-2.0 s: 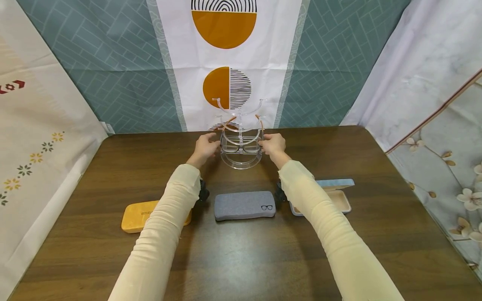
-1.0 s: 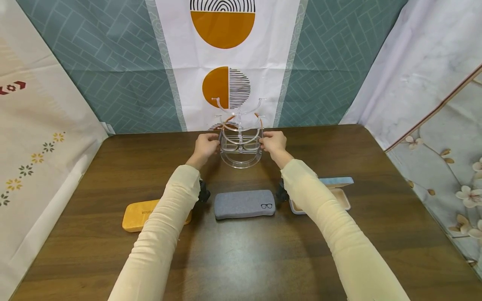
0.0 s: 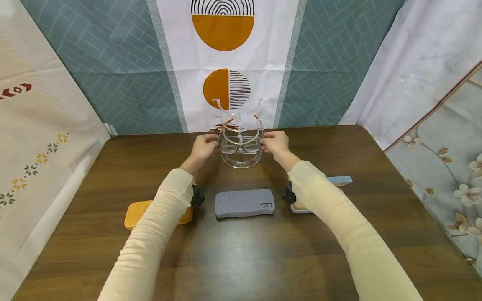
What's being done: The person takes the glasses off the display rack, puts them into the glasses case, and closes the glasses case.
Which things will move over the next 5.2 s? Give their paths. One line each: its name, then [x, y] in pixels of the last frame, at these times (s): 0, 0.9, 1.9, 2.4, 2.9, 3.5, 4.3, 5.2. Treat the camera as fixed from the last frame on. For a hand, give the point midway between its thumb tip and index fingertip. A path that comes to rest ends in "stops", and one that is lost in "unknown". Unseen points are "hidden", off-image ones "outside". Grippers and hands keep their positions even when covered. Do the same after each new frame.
gray glasses with orange temple tips: [241, 146] [241, 151] [240, 162] [239, 166] [238, 170] [239, 176] [240, 182] [241, 187]
left hand: [215, 139] [214, 142] [211, 152] [210, 156] [208, 163] [209, 168] [208, 174] [211, 178]
right hand: [260, 137] [262, 140] [262, 151] [262, 154] [263, 160] [265, 164] [266, 170] [267, 173]

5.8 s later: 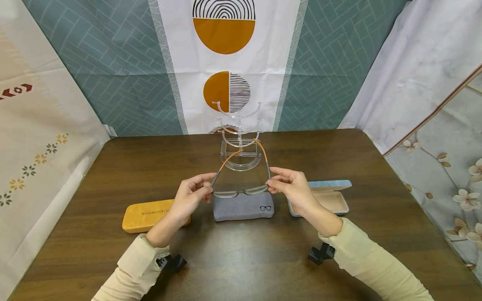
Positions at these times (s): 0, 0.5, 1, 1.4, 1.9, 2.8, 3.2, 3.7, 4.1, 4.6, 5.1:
left hand: [211, 182] [214, 183] [215, 185] [218, 187] stops

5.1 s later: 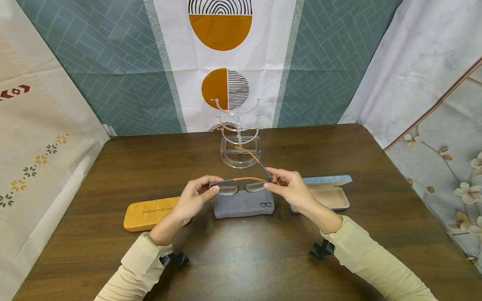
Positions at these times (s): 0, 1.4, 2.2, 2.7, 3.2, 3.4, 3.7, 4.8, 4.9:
gray glasses with orange temple tips: [241, 186] [240, 187] [241, 187] [245, 188] [251, 190] [254, 189] [258, 189] [281, 191] [283, 192]
left hand: [219, 185] [218, 185] [214, 185] [217, 187] [223, 189] [226, 189] [229, 190] [252, 193] [254, 193]
right hand: [262, 177] [259, 183] [259, 185] [264, 186] [272, 189] [276, 188] [282, 187] [304, 191] [306, 191]

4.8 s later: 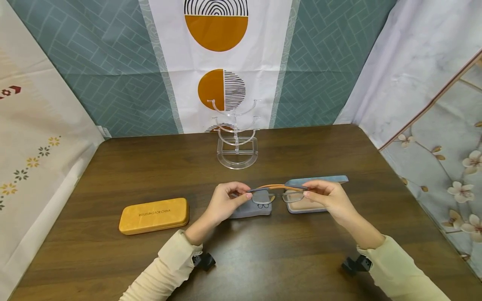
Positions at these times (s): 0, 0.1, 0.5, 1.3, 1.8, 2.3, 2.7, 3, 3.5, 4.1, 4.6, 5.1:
gray glasses with orange temple tips: [278, 192] [280, 192] [289, 196] [300, 196] [307, 196] [312, 196] [315, 195] [318, 195] [318, 196] stops
left hand: [249, 194] [251, 194] [259, 197] [271, 197] [278, 196] [284, 196] [288, 194] [291, 195] [290, 201] [291, 197] [290, 192] [291, 176]
right hand: [301, 191] [303, 191] [312, 190] [321, 191] [326, 190] [331, 191] [334, 191] [335, 191] [337, 190] [337, 190] [343, 185] [343, 176]

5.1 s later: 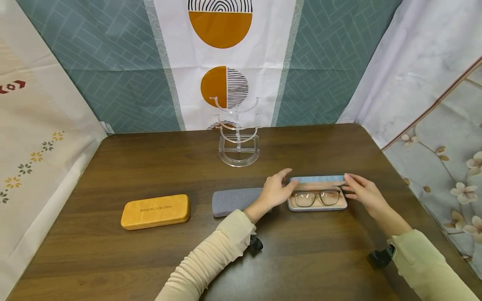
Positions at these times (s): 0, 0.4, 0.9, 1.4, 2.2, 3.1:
left hand: [293, 175] [296, 178] [297, 184] [298, 194] [295, 198] [289, 186]
right hand: [345, 175] [344, 176] [340, 180] [341, 190] [339, 194] [332, 183]

